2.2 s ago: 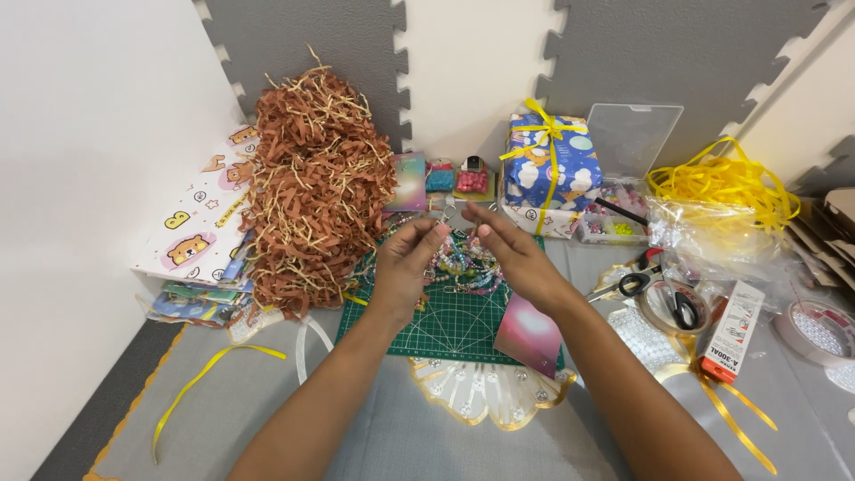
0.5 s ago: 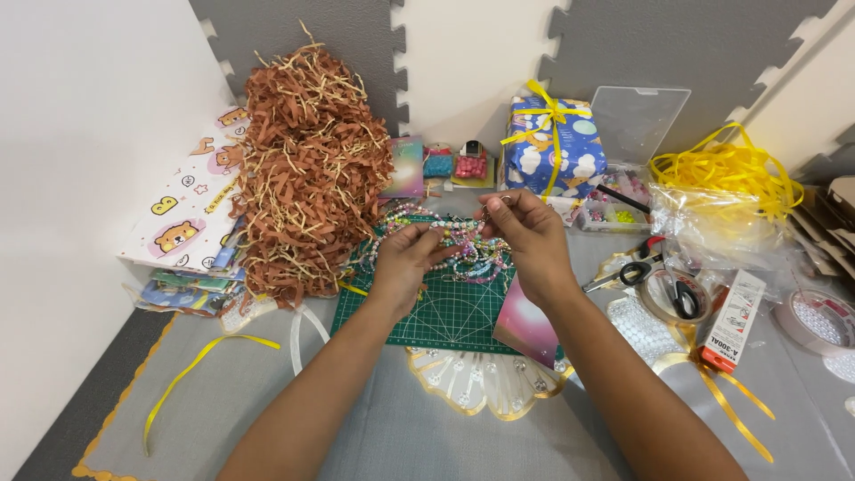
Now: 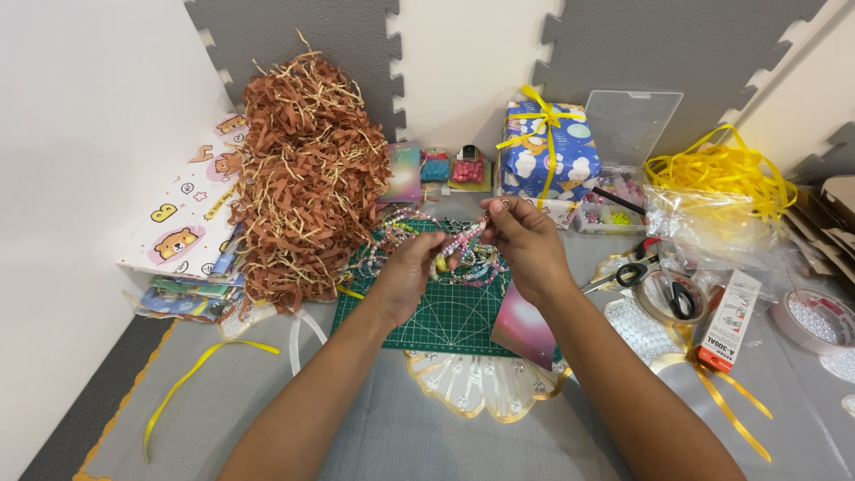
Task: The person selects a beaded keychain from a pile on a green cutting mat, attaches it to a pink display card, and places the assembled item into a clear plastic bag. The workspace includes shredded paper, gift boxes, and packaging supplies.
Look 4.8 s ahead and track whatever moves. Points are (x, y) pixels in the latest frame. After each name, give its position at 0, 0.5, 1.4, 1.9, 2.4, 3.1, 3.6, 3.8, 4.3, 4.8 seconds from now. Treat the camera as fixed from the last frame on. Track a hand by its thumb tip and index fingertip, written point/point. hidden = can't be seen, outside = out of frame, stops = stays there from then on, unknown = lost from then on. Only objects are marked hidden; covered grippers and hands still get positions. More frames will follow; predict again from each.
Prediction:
beaded keychain with metal clasp: (461, 242) (469, 257) (499, 238) (492, 235) (489, 240) (523, 244) (543, 244) (543, 260) (530, 266) (536, 274)
pink display card: (524, 327) (524, 327) (524, 327) (524, 327) (524, 327) (524, 327) (524, 327) (547, 312) (525, 238) (537, 250)
left hand: (442, 231)/(458, 251) (477, 222)/(477, 198) (500, 197)/(512, 192) (489, 198)/(494, 205) (487, 195)/(496, 200) (526, 198)/(534, 204) (523, 287)/(523, 269) (520, 267)/(520, 259) (506, 224)/(523, 214) (535, 229)/(531, 217)
right hand: (495, 203)/(483, 205) (477, 213)/(464, 201) (504, 216)/(498, 214) (497, 227)/(499, 199) (489, 228)/(494, 207) (544, 227)/(550, 214) (550, 219)/(549, 201) (546, 224)/(546, 208) (530, 241)/(541, 229) (525, 248)/(532, 251)

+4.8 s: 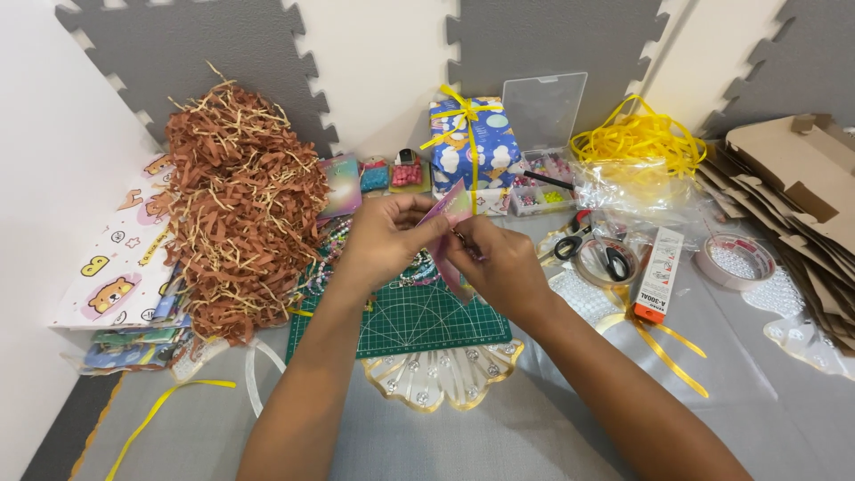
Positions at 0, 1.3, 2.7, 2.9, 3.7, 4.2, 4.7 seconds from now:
beaded keychain with metal clasp: (466, 261) (449, 262) (468, 245) (476, 240) (470, 243) (471, 269) (459, 272)
pink display card: (452, 238) (432, 261) (451, 230) (452, 229) (451, 226) (446, 233) (434, 249)
left hand: (453, 218)/(451, 207) (432, 235)/(432, 220) (435, 219)/(441, 205) (435, 215)/(440, 200) (436, 217)/(435, 197) (435, 215)/(441, 197) (422, 206)/(433, 191)
right hand: (453, 238)/(459, 239) (435, 250)/(440, 237) (452, 233)/(463, 227) (460, 224)/(472, 218) (455, 228)/(465, 223) (449, 235)/(457, 228) (442, 242)/(445, 228)

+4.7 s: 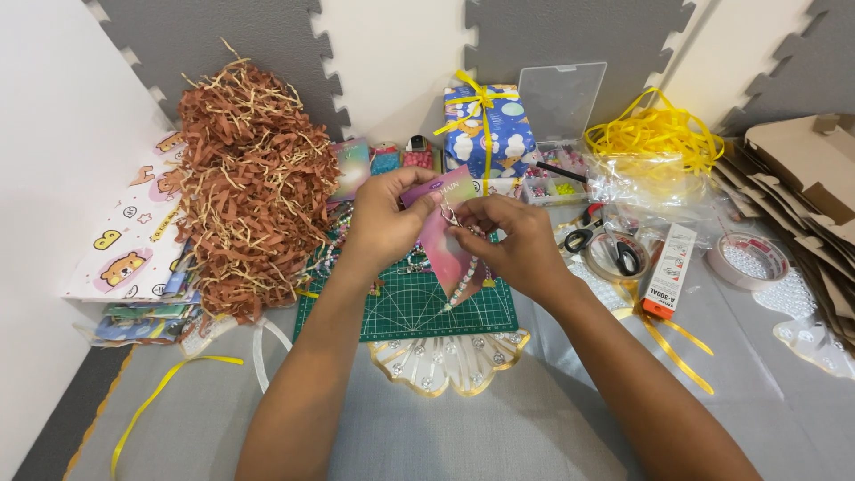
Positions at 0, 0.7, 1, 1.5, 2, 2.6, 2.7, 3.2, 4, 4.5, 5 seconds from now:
beaded keychain with metal clasp: (470, 261) (452, 259) (470, 238) (467, 223) (464, 230) (469, 236) (470, 238) (495, 243) (507, 280) stops
pink display card: (450, 234) (449, 236) (473, 208) (488, 198) (484, 203) (479, 208) (478, 211) (490, 213) (505, 255) (504, 255) (508, 261)
left hand: (436, 192)/(448, 178) (452, 196)/(459, 162) (466, 194)/(445, 191) (468, 221)/(471, 210) (472, 225)/(472, 210) (472, 219)/(445, 199) (460, 203)/(437, 184) (475, 206)/(472, 204) (504, 274)/(498, 272) (500, 267)/(497, 273) (503, 272)/(506, 274)
right hand: (455, 229)/(459, 215) (448, 226)/(445, 211) (482, 195)/(484, 187) (496, 188)/(499, 180) (496, 190)/(499, 185) (482, 187)/(483, 184) (477, 191)/(479, 188) (495, 166)/(483, 192) (532, 238)/(514, 254) (496, 281)/(502, 283) (507, 254)/(505, 268)

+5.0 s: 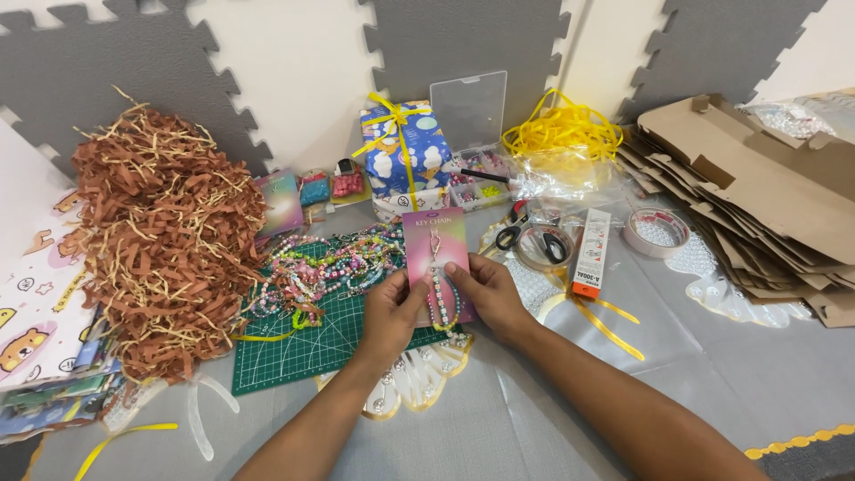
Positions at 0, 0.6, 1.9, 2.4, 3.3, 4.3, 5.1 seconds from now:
beaded keychain with metal clasp: (441, 286) (441, 290) (459, 263) (455, 265) (449, 269) (441, 272) (451, 273)
pink display card: (438, 267) (442, 266) (468, 236) (463, 240) (461, 243) (448, 256) (459, 261)
left hand: (435, 279)/(439, 281) (430, 270)/(426, 275) (456, 297)/(445, 284) (454, 293)/(454, 300) (434, 298)/(407, 288) (424, 284)/(425, 274) (433, 290)/(435, 293)
right hand: (435, 261)/(436, 275) (430, 285)/(435, 281) (450, 241)/(457, 260) (448, 246)/(456, 263) (457, 253)/(462, 265) (446, 257)/(446, 267) (450, 260)/(448, 260)

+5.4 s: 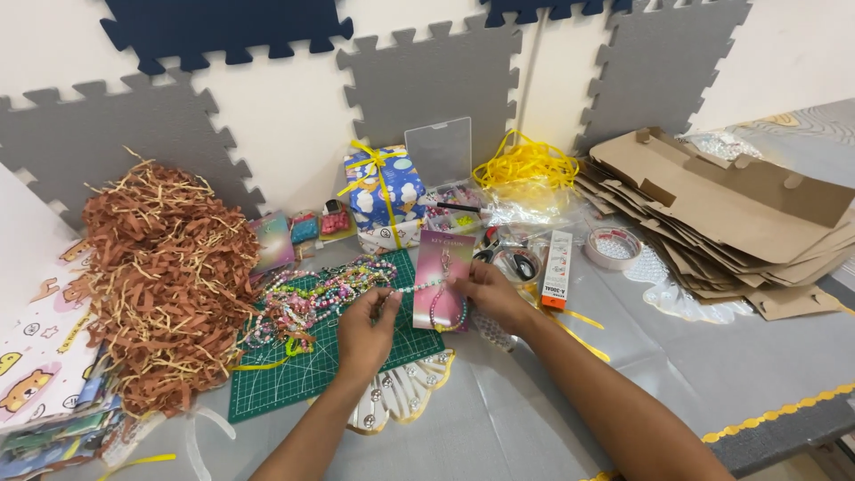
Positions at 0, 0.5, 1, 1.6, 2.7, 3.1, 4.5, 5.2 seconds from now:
beaded keychain with metal clasp: (436, 293) (436, 314) (452, 317) stops
pink display card: (442, 281) (438, 298) (450, 306) stops
clear plastic bag: hidden hidden hidden (526, 206) (527, 228) (503, 242) (482, 288) (487, 314)
left hand: (393, 296)/(398, 297) (431, 325)/(432, 294) (432, 325)/(430, 299) (439, 328)/(436, 305) (451, 297)/(441, 272) (473, 266)/(467, 262) (444, 241)/(449, 237) (464, 256)/(468, 256)
right hand: (444, 285)/(445, 284) (439, 301)/(436, 291) (518, 220)/(520, 224) (536, 210)/(543, 207) (534, 238)/(544, 224) (516, 264)/(525, 249) (490, 285)/(475, 293) (488, 261)/(484, 259)

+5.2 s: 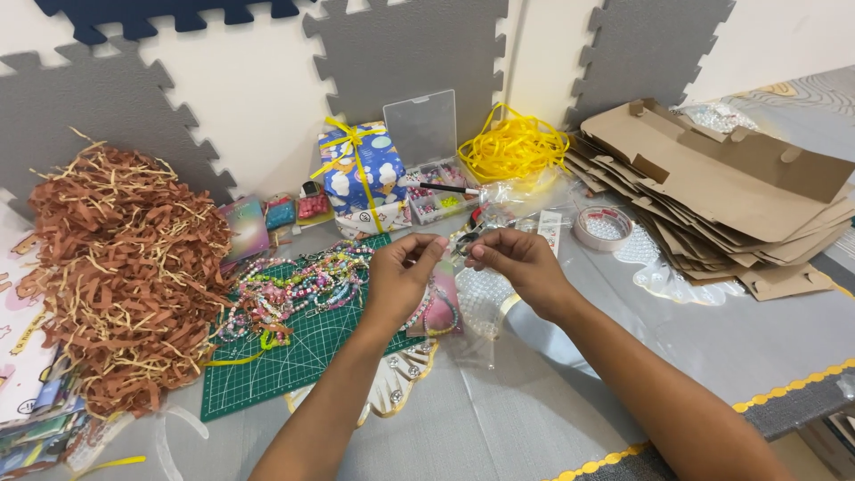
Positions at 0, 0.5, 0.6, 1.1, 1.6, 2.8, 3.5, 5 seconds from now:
beaded keychain with metal clasp: (436, 305) (436, 305) (436, 305) (436, 305) (436, 305) (436, 305) (432, 301) (441, 288)
pink display card: (434, 298) (434, 298) (434, 298) (434, 298) (434, 298) (434, 298) (434, 288) (440, 273)
clear plastic bag: (468, 305) (466, 308) (466, 308) (453, 287) (437, 263) (368, 359) (381, 355) (406, 412)
left hand: (443, 243)/(447, 243) (441, 246)/(445, 247) (437, 245)/(441, 246) (408, 229)/(412, 230) (426, 222)/(419, 208) (359, 310)/(348, 295) (371, 331)/(345, 291) (421, 373)/(407, 302)
right hand: (469, 249)/(464, 246) (467, 253)/(464, 251) (467, 254)/(464, 252) (466, 255)/(489, 220) (471, 265)/(454, 254) (449, 285)/(453, 259) (431, 269)/(444, 254) (432, 253)/(420, 230)

